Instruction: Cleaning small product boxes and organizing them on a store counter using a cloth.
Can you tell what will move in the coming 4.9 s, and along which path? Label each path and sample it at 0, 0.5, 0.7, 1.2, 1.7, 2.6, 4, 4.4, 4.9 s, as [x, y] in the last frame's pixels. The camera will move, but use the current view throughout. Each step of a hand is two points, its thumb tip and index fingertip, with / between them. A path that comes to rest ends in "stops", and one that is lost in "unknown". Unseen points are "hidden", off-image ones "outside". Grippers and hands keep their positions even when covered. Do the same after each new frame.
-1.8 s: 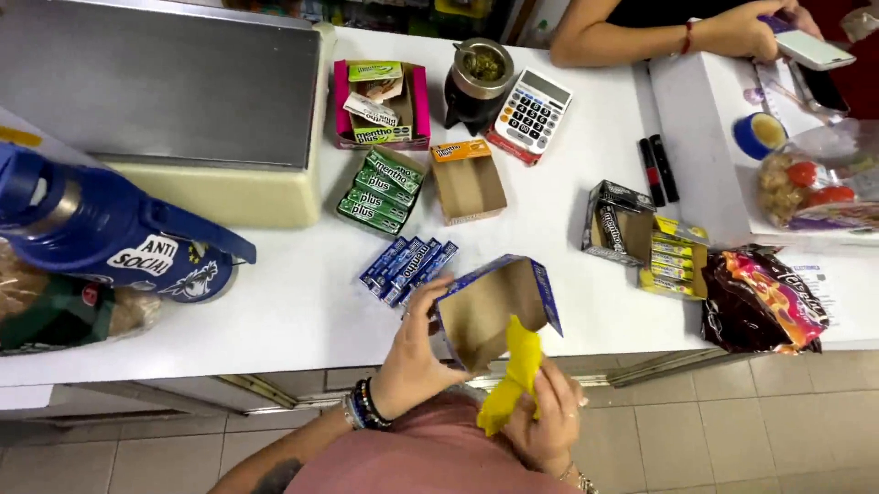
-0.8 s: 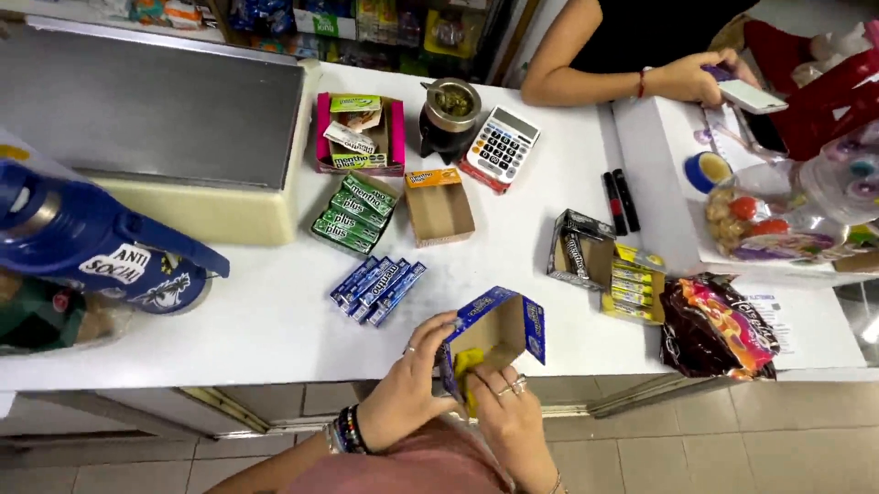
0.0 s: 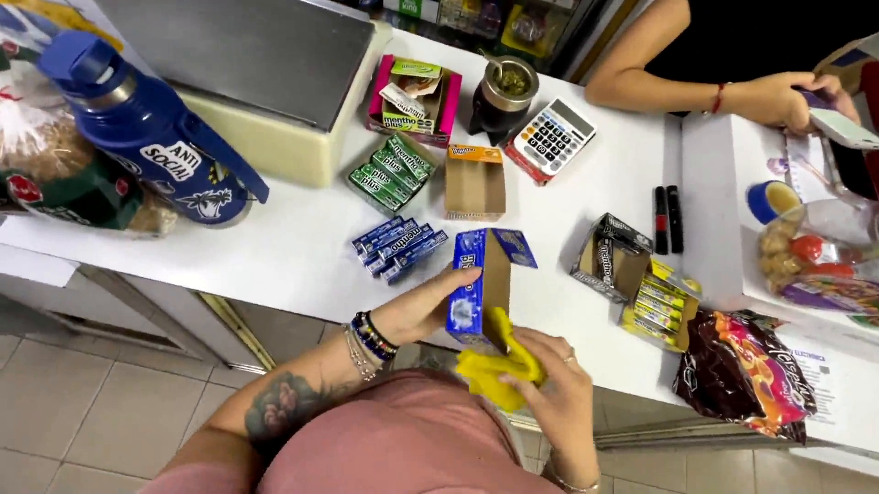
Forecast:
blue cardboard candy display box: [482, 281] [503, 296] [513, 309] [516, 269] [540, 309] [543, 320] [536, 322] [545, 344] [493, 296]
yellow cleaning cloth: [500, 368] [485, 363] [486, 368] [526, 344] [516, 365] [495, 377] [506, 371] [531, 385] [553, 362]
left hand: [479, 272]/[486, 268] [507, 279]/[506, 246] [523, 296]/[515, 247] [528, 303]/[501, 227] [523, 338]/[539, 287] [527, 362]/[547, 299] [516, 384]/[542, 319] [501, 406]/[540, 348] [477, 348]/[495, 269]
right hand: [500, 375]/[514, 336] [481, 360]/[507, 354] [480, 362]/[494, 347] [552, 346]/[555, 300] [539, 341]/[534, 317] [507, 360]/[517, 349] [504, 354]/[546, 322] [549, 356]/[536, 369] [556, 352]/[561, 342]

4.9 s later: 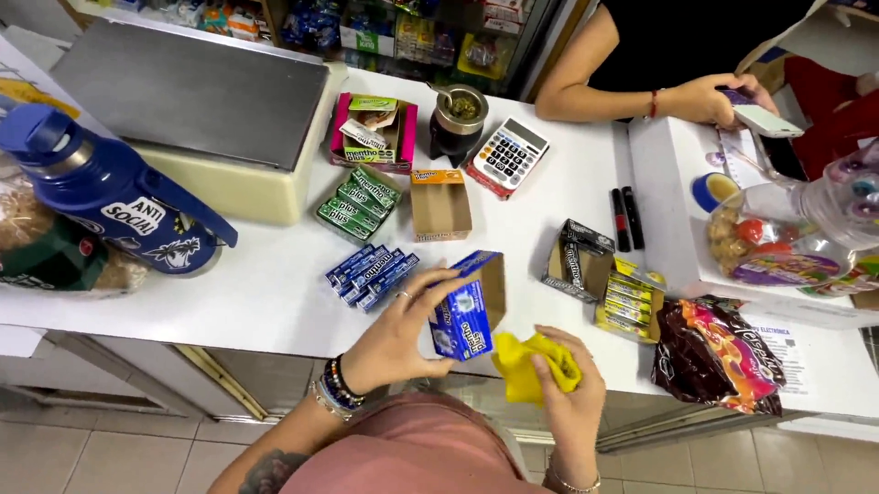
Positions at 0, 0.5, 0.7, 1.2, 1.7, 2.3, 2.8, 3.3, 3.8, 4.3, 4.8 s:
blue cardboard candy display box: [468, 307] [479, 315] [490, 320] [488, 337] [471, 332] [460, 302] stops
yellow cleaning cloth: [533, 365] [496, 365] [514, 360] [563, 342] [502, 373] [543, 401] [501, 410] [501, 402] [453, 415] [490, 370] [466, 418]
blue Mentho Plus candy pack: hidden hidden hidden hidden hidden hidden [341, 281] [370, 335] [428, 397] [437, 424] [427, 421]
left hand: [458, 360]/[465, 281] [467, 371]/[513, 320] [469, 392]/[529, 344] [482, 391]/[483, 298] [461, 376]/[468, 296] [383, 280]/[393, 231] [350, 287]/[351, 269] [387, 380]/[354, 284] [426, 449]/[445, 351] [447, 478]/[457, 370] outside/[456, 358]
right hand: [534, 355]/[539, 344] [472, 366]/[507, 336] [497, 347]/[531, 341] [564, 331]/[592, 326] [492, 355]/[484, 342] [564, 372]/[566, 367] [501, 381]/[500, 363] [513, 422]/[535, 360] [428, 424]/[447, 367] [462, 352]/[464, 336] [452, 399]/[436, 366]

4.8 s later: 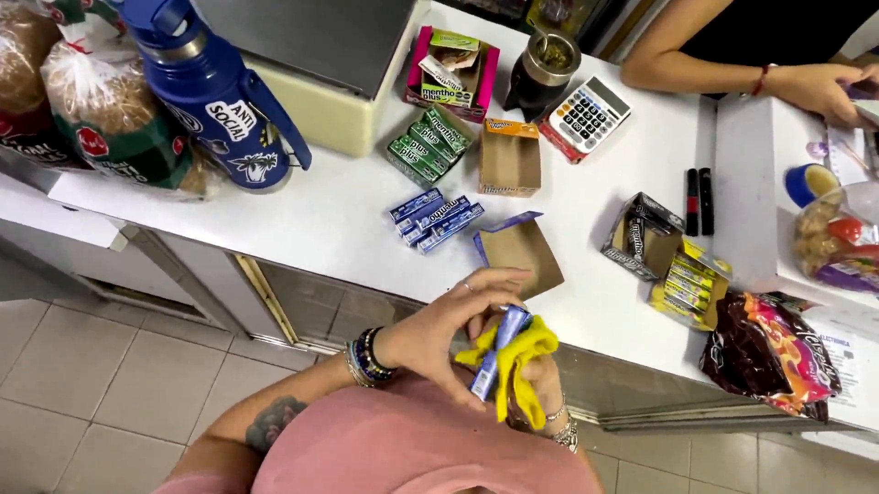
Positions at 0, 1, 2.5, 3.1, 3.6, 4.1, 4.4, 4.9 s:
yellow cleaning cloth: [519, 362] [567, 303] [590, 308] [534, 317] [497, 331] [508, 332] [526, 328] [520, 327]
blue Mentho Plus candy pack: [500, 353] [497, 267] [510, 287] stops
blue Mentho Plus candy pack: [439, 214] [439, 214] [438, 216] [430, 254] [501, 289] [503, 329] [505, 353] [509, 358]
left hand: [481, 423]/[531, 300] [513, 274]/[513, 254] [411, 229]/[413, 218] [440, 244]/[442, 234] [490, 339]/[503, 267] [497, 363]/[518, 293] [501, 390]/[528, 297] [502, 398]/[528, 298]
right hand: [510, 342]/[494, 311] [560, 296]/[568, 278] [593, 297]/[598, 296] [541, 315]/[532, 293] [490, 330]/[492, 310] [502, 325]/[508, 306] [528, 317]/[526, 300] [518, 319]/[512, 302]

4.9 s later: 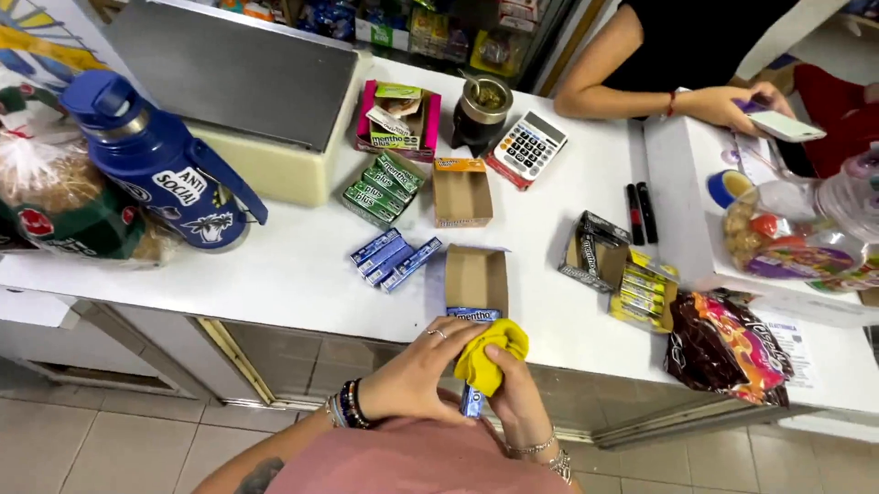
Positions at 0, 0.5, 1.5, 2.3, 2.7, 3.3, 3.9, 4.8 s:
yellow cleaning cloth: [490, 354] [461, 358] [494, 361] [484, 346] [479, 383] [567, 325] [569, 328] [531, 362]
blue Mentho Plus candy pack: [475, 387] [473, 387] [469, 386] [452, 383] [431, 351] [474, 287] [472, 309] [485, 309]
blue Mentho Plus candy pack: [411, 265] [411, 265] [411, 265] [411, 265] [411, 265] [411, 265] [411, 265] [477, 302]
left hand: [475, 428]/[489, 325] [464, 378]/[465, 307] [467, 436]/[483, 338] [454, 428]/[462, 329] [438, 396]/[443, 310] [473, 298]/[468, 281] [474, 310]/[469, 281] [474, 340]/[475, 254]
right hand: [487, 346]/[481, 330] [450, 370]/[448, 339] [494, 375]/[453, 368] [482, 342]/[466, 333] [460, 387]/[461, 376] [560, 320]/[572, 308] [560, 322]/[576, 311] [513, 370]/[520, 338]

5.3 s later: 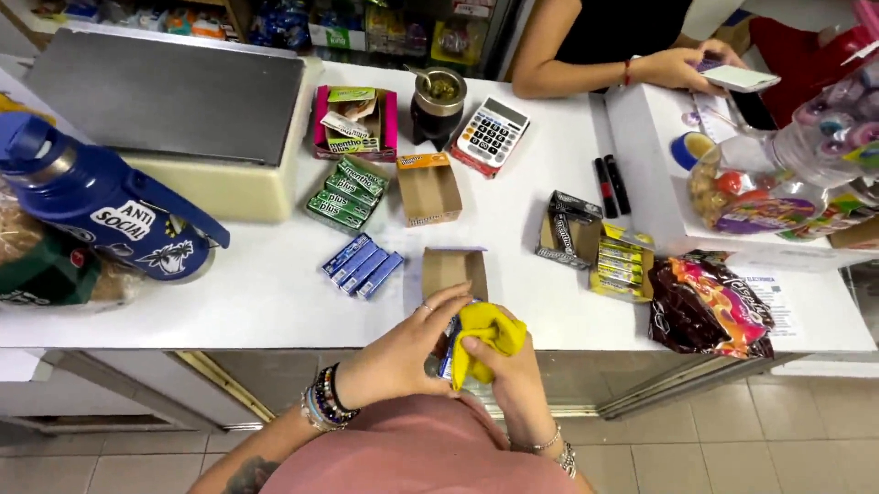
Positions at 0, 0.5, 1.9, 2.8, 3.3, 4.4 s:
yellow cleaning cloth: [486, 339] [488, 337] [510, 345] [549, 301] stops
blue Mentho Plus candy pack: [452, 346] [455, 346] [479, 372] [458, 275] [459, 286] [458, 300]
left hand: [459, 396]/[471, 299] [464, 376]/[478, 300] [480, 399]/[502, 331] [453, 290]/[460, 266] [470, 301]/[456, 281] [372, 292]/[373, 280]
right hand: [465, 340]/[472, 309] [455, 342]/[467, 311] [505, 355]/[476, 332] [524, 292]/[539, 285] [525, 292]/[542, 284] [530, 298]/[550, 286]

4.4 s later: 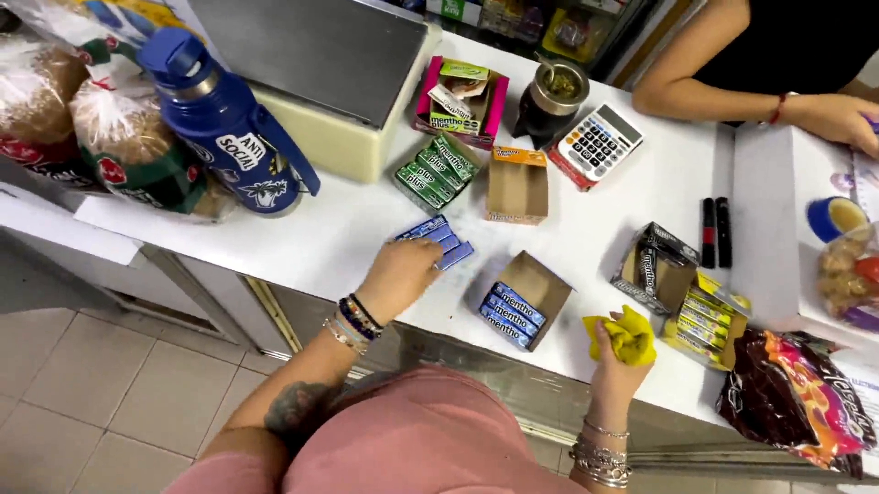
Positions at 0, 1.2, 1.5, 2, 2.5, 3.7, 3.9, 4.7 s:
yellow cleaning cloth: [621, 336] [612, 299] [612, 299] [624, 316] [498, 311] [554, 393] [550, 397] [583, 444]
blue Mentho Plus candy pack: [448, 259] [463, 258] [473, 258] [506, 299] [509, 286] [567, 350] [546, 335] [535, 298]
left hand: [436, 271]/[440, 260] [444, 290]/[478, 234] [475, 303]/[474, 222] [507, 355]/[512, 261] [500, 333]/[512, 266] [566, 401]/[573, 302] [548, 386]/[549, 291] [519, 289]/[539, 293]
right hand: [595, 322]/[620, 315] [765, 464]/[771, 456] [777, 477]/[746, 485] [626, 337]/[640, 334] [490, 317]/[527, 297] [539, 385]/[528, 367] [556, 382]/[531, 376] [607, 438]/[594, 439]

